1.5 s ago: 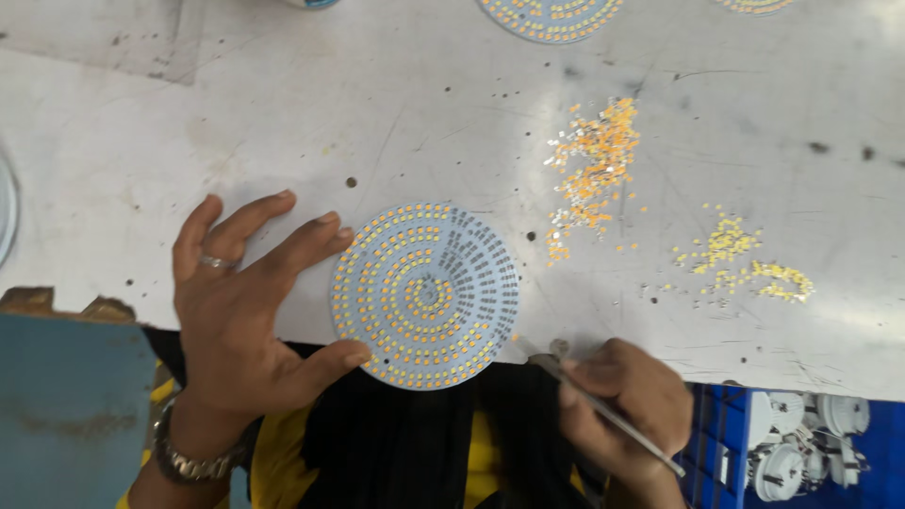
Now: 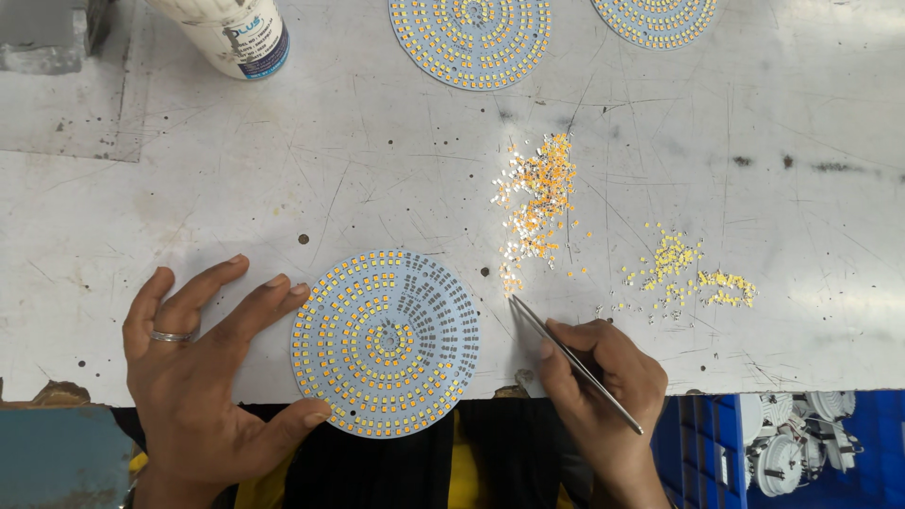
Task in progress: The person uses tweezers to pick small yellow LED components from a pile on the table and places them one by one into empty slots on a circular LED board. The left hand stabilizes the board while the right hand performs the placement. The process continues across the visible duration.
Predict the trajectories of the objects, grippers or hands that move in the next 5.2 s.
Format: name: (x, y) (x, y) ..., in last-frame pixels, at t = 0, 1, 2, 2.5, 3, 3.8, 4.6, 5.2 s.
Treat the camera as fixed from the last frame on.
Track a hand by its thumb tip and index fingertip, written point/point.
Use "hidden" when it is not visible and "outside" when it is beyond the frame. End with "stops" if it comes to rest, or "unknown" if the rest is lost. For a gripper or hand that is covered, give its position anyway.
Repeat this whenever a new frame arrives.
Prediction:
metal tweezers: (577, 365) (549, 433) (591, 348) (570, 413) (567, 421) (596, 341) (593, 344) (575, 407)
left hand: (331, 393)/(275, 286) (328, 405)/(279, 299) (345, 411)/(293, 290) (340, 414)/(292, 300) (335, 419)/(288, 301) (337, 404)/(287, 290) (340, 404)/(287, 286) (340, 416)/(292, 301)
right hand: (544, 339)/(560, 329) (511, 419)/(524, 406) (561, 333)/(572, 314) (531, 412)/(542, 393) (527, 415)/(539, 399) (565, 328)/(573, 312) (561, 332)/(572, 314) (538, 401)/(545, 388)

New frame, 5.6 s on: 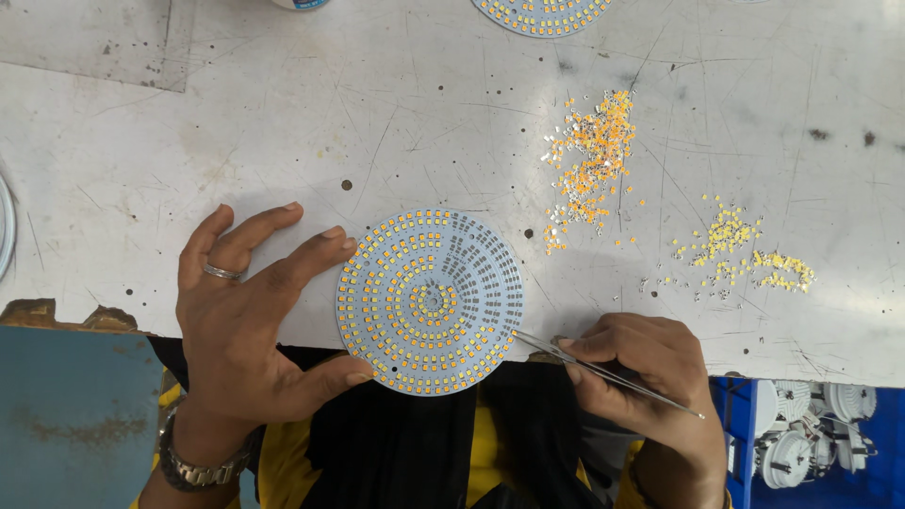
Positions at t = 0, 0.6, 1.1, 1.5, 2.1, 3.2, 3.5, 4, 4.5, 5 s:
metal tweezers: (608, 373) (626, 314) (616, 342) (618, 350) (644, 320) (572, 380) (559, 381) (644, 318) (634, 311) (581, 357)
left hand: (382, 365)/(336, 248) (387, 350)/(340, 235) (390, 348)/(340, 236) (383, 358)/(338, 244) (385, 355)/(337, 235) (388, 368)/(342, 251) (385, 373)/(339, 251) (390, 360)/(341, 244) stops
right hand: (570, 365)/(581, 352) (593, 297)/(607, 281) (578, 326)/(591, 316) (580, 355)/(585, 331) (601, 312)/(611, 297) (530, 364)/(547, 352) (517, 372)/(537, 356) (611, 301)/(619, 289) (605, 300)/(614, 283) (545, 356)/(549, 332)

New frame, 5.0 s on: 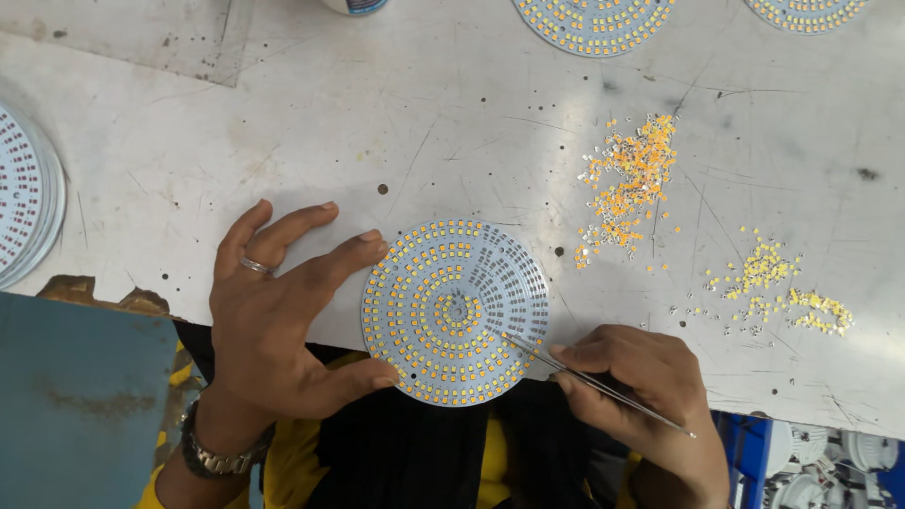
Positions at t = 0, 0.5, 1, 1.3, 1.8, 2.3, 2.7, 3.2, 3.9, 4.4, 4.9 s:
metal tweezers: (597, 385) (581, 377) (656, 334) (648, 336) (647, 329) (593, 368) (588, 365) (660, 337) (646, 331) (649, 335) (644, 361)
right hand: (558, 379)/(566, 356) (542, 377)/(550, 349) (620, 316)/(631, 304) (609, 319)/(622, 305) (614, 314)/(626, 301) (557, 368)/(563, 344) (554, 364)/(558, 339) (627, 318)/(636, 306) (609, 317)/(622, 302) (611, 318)/(622, 304) (599, 346)/(611, 332)

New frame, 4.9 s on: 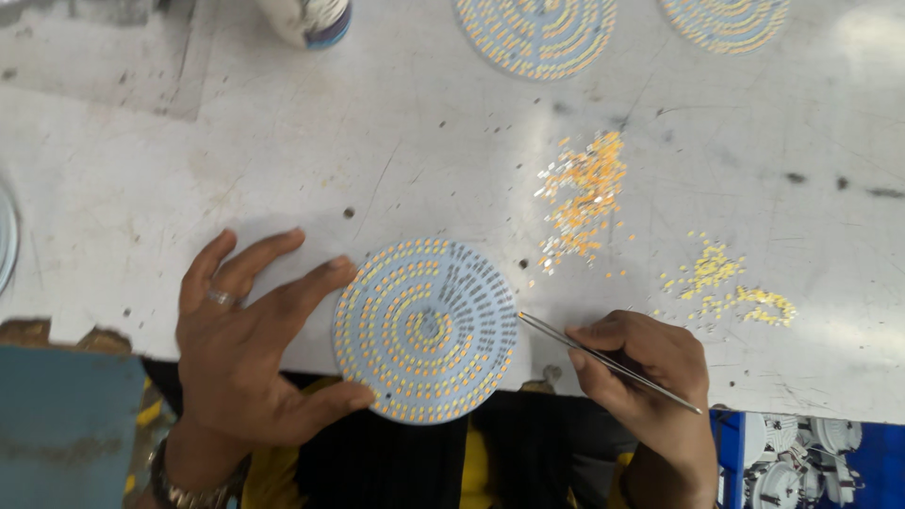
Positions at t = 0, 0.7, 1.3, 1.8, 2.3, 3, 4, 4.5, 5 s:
metal tweezers: (611, 362) (590, 391) (580, 387) (571, 404) (577, 400) (604, 337) stops
right hand: (569, 351)/(580, 336) (554, 390)/(561, 371) (542, 388)/(553, 366) (533, 390)/(547, 375) (541, 388)/(555, 371) (572, 327)/(581, 309) stops

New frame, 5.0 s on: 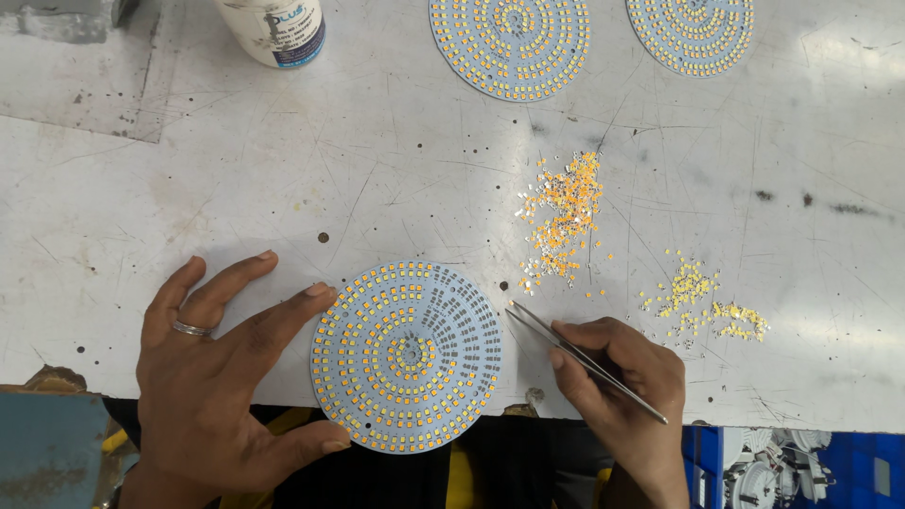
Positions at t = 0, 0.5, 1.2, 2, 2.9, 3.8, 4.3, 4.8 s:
metal tweezers: (588, 362) (704, 329) (574, 383) (690, 341) (757, 373) (644, 367) (644, 366) (595, 414)
partly filled circular LED board: (406, 355) (394, 363) (376, 370) (384, 364) (374, 358) (385, 351) (393, 348) (391, 368)
left hand: (360, 425)/(322, 290) (326, 431)/(299, 302) (345, 444)/(307, 294) (333, 438)/(295, 300) (304, 440)/(286, 302) (308, 429)/(289, 297) (333, 424)/(297, 284) (343, 448)/(310, 290)
right hand: (555, 351)/(568, 333) (736, 339)/(716, 337) (539, 387)/(542, 368) (728, 358)/(686, 345) (787, 402)/(753, 391) (622, 348)/(628, 336) (623, 347)/(629, 335) (564, 414)/(572, 398)

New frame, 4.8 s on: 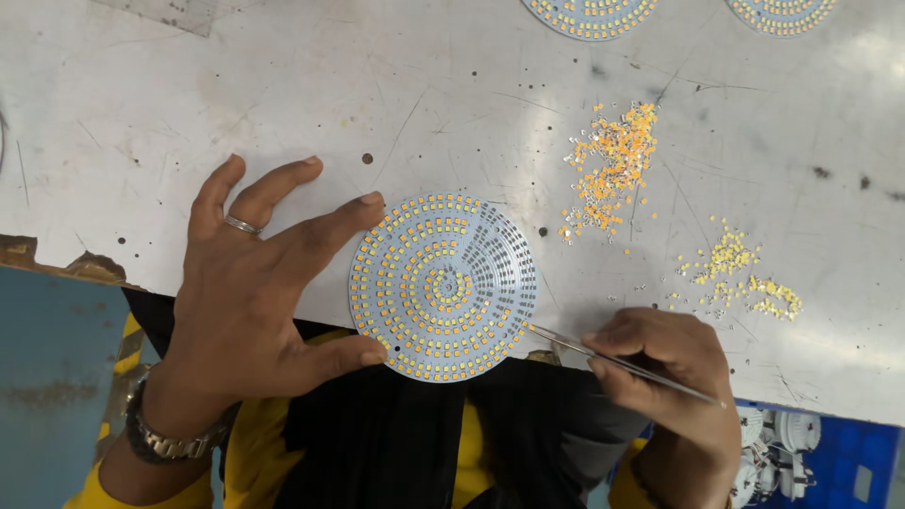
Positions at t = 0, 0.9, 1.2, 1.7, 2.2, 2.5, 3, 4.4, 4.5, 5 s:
metal tweezers: (628, 366) (669, 341) (668, 331) (663, 332) (670, 342) (625, 345) (622, 337) (663, 424) (687, 433) (628, 397)
partly filled circular LED board: (443, 287) (428, 293) (418, 292) (418, 292) (429, 292) (438, 288) (438, 288) (456, 266) stops
left hand: (392, 355)/(372, 202) (389, 352)/(367, 211) (390, 344)/(360, 211) (389, 337)/(354, 210) (397, 344)/(368, 209) (392, 350)/(369, 206) (390, 352)/(370, 202) (435, 196)/(418, 138) (462, 107)/(440, 88) (573, 50)/(535, 90)
right hand: (595, 364)/(606, 350) (631, 324)/(641, 313) (642, 309)/(654, 298) (639, 312)/(651, 301) (638, 327)/(644, 312) (596, 349)/(599, 332) (595, 340)/(590, 320) (656, 419)/(642, 405) (679, 426)/(665, 410) (608, 370)/(612, 358)

